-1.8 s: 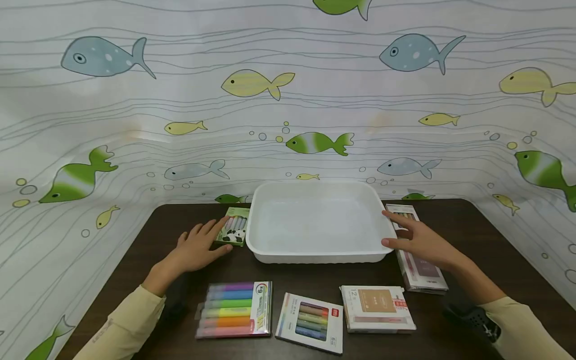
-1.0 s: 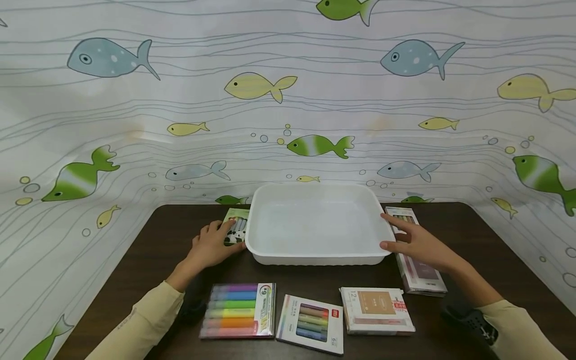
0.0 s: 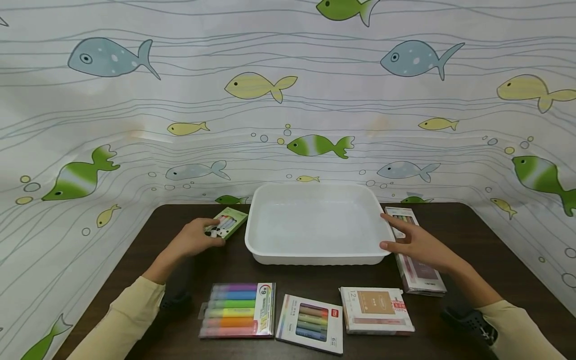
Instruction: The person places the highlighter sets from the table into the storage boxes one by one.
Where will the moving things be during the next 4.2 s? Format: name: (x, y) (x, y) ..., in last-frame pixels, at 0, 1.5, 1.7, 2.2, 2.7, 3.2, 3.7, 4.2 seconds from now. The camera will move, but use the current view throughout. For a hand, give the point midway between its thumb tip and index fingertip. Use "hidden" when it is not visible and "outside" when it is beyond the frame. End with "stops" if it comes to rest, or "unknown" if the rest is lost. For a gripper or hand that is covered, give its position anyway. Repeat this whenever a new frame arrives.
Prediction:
green panda highlighter box: (226, 224) (223, 212) (224, 210) (228, 208) (241, 209) (261, 209) (277, 218) (295, 223)
left hand: (215, 233) (213, 219) (214, 218) (218, 217) (231, 217) (251, 220) (267, 227) (282, 233)

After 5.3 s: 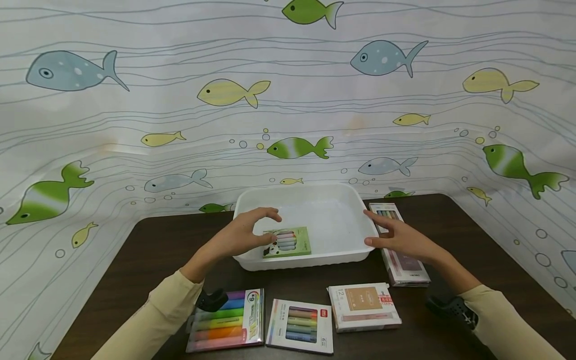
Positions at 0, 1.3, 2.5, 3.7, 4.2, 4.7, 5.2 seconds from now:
left hand: (273, 233) (257, 247) (216, 263) (216, 317) (215, 320) (216, 315) (216, 308)

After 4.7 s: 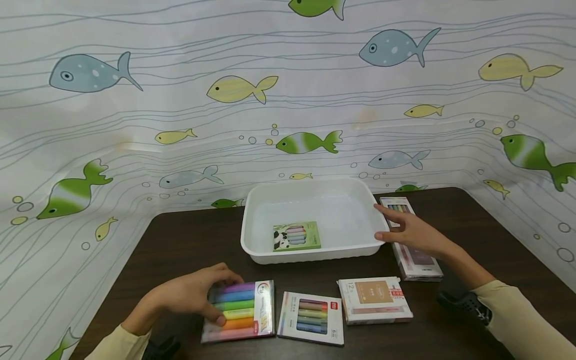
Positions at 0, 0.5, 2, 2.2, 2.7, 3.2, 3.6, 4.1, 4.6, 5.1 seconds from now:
clear pack of rainbow highlighters: (239, 311) (238, 308) (236, 301) (235, 294) (241, 275) (247, 254) (258, 240) (266, 228) (277, 214) (290, 211)
left hand: (228, 306) (228, 298) (217, 284) (216, 277) (224, 259) (231, 238) (240, 225) (249, 215) (264, 199) (277, 198)

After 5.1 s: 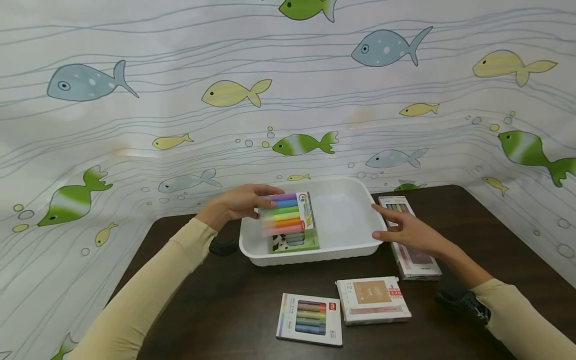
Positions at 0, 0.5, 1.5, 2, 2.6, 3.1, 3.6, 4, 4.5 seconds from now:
clear pack of rainbow highlighters: (287, 213) (297, 210) (308, 212) stops
left hand: (275, 200) (288, 198) (281, 185) (270, 186) (254, 188) (238, 197) (228, 212) (238, 226) (260, 264)

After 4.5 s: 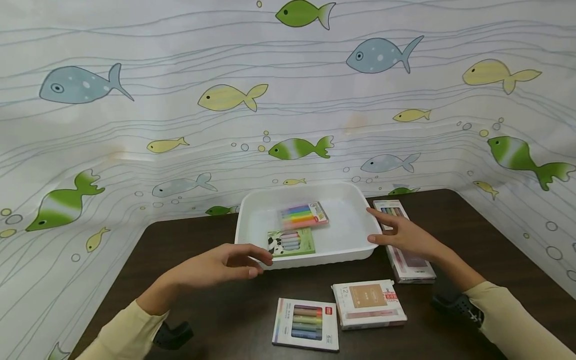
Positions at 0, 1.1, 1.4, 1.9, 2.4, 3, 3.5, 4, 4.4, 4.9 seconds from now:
white highlighter box with window and red logo: (306, 324) (306, 324) (306, 324) (305, 324) (305, 326) (307, 329) (304, 315) (281, 269) (255, 236) (255, 223)
left hand: (256, 269) (285, 313) (287, 317) (285, 322) (286, 317) (282, 315) (275, 304) (252, 264) (227, 236) (229, 226)

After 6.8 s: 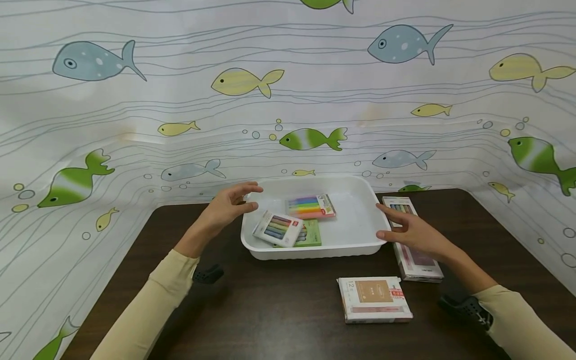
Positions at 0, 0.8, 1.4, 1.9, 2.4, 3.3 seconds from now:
left hand: (255, 199) (244, 197) (242, 201) (242, 201) (241, 197) (241, 203)

